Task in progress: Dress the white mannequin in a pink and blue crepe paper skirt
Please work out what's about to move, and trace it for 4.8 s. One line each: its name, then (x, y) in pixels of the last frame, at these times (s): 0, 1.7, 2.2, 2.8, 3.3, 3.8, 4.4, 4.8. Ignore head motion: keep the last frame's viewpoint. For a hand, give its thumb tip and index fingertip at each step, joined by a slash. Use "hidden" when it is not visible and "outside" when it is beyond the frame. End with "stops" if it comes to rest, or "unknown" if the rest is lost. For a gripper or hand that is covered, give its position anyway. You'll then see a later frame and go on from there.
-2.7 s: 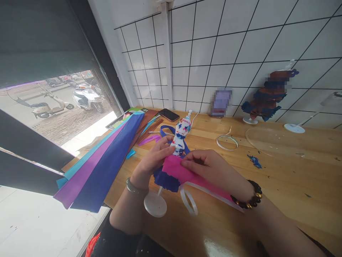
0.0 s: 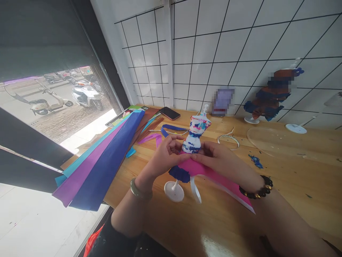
white mini mannequin with blue paper ruffle: (189, 152) (178, 147) (178, 147) (179, 148) (180, 150) stops
pink crepe paper strip with white tape edge: (216, 177) (216, 168) (218, 168) (217, 167) (218, 169) stops
black and yellow thread snips: hidden hidden hidden (202, 215) (197, 203) (197, 198) (198, 197) (198, 193)
left hand: (191, 155)/(185, 142) (180, 144)/(172, 131) (180, 144)/(172, 130) (181, 147)/(173, 129) (182, 147)/(175, 130) stops

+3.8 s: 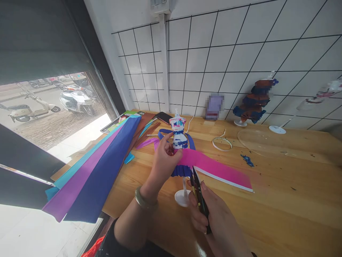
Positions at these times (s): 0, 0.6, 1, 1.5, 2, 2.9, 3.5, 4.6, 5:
black and yellow thread snips: (200, 198) (201, 196) (200, 193) (200, 191) (202, 190) (201, 190) (204, 198) (209, 198) (207, 196)
left hand: (183, 150)/(175, 134) (182, 150)/(174, 134) (183, 151)/(176, 135) (184, 152)/(175, 134) (184, 152)/(176, 134) (185, 152)/(177, 134) (185, 152)/(177, 134) (185, 155)/(181, 135) (187, 156)/(182, 135)
right hand: (200, 182)/(189, 188) (202, 183)/(190, 187) (202, 179)/(195, 195) (202, 178)/(196, 196) (204, 177)/(198, 195) (202, 176)/(196, 195) (205, 182)/(193, 192) (207, 184)/(199, 182) (205, 182)/(199, 187)

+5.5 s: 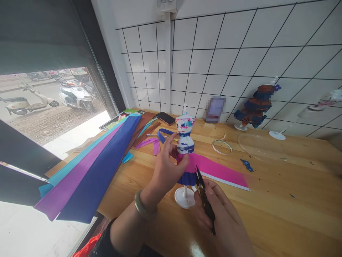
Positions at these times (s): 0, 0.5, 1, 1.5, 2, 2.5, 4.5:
black and yellow thread snips: (205, 198) (204, 198) (206, 196) (205, 195) (205, 191) (204, 191) (237, 212)
left hand: (186, 156)/(177, 133) (186, 155)/(177, 134) (186, 155)/(178, 135) (188, 156)/(179, 135) (188, 158)/(181, 135) (189, 158)/(181, 136) (191, 158)/(187, 142)
right hand: (206, 182)/(198, 188) (206, 184)/(199, 187) (208, 182)/(199, 187) (208, 180)/(199, 186) (206, 180)/(203, 181) (206, 181)/(202, 181) (239, 199)/(225, 193)

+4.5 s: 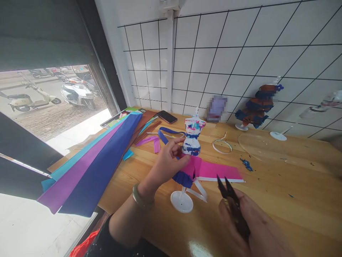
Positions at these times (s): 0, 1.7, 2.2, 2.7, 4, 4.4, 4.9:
white mini mannequin with blue paper ruffle: (190, 158) (196, 160) (228, 158) (230, 163) (225, 164) (223, 163) (222, 161)
pink crepe paper strip with white tape edge: (219, 171) (227, 209) (234, 210) (226, 207) (235, 228) (235, 228) (232, 220)
black and yellow thread snips: (235, 209) hidden hidden (258, 238) (223, 184) (222, 186) (229, 190)
left hand: (190, 156)/(187, 141) (195, 166)/(203, 147) (226, 163)/(245, 149) (228, 166)/(242, 166) (222, 167)/(231, 169) (224, 166)/(227, 169) (218, 163)/(229, 165)

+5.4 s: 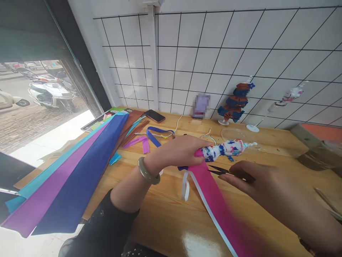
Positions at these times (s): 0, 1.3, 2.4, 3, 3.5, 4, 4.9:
white mini mannequin with blue paper ruffle: (206, 154) hidden (204, 147) (187, 127) (179, 119) (191, 130) (193, 151)
pink crepe paper strip with white tape edge: (218, 208) hidden (217, 205) (217, 205) (215, 197) (241, 166) (260, 167)
black and yellow thread snips: (227, 173) (215, 163) (215, 167) (249, 190) (263, 193) stops
right hand: (225, 177)/(235, 181) (210, 167)/(224, 175) (214, 173)/(229, 175) (243, 191)/(248, 183) (234, 207)/(227, 191) (262, 166)/(253, 162) (197, 148)/(198, 138)

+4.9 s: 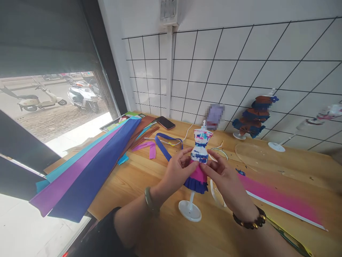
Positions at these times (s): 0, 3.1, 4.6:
white mini mannequin with blue paper ruffle: (198, 164) (181, 154) (184, 156)
left hand: (200, 162)/(195, 149) (184, 150)/(176, 145) (185, 151)/(177, 146)
right hand: (202, 161)/(205, 151) (195, 166)/(196, 165) (195, 164)/(197, 159)

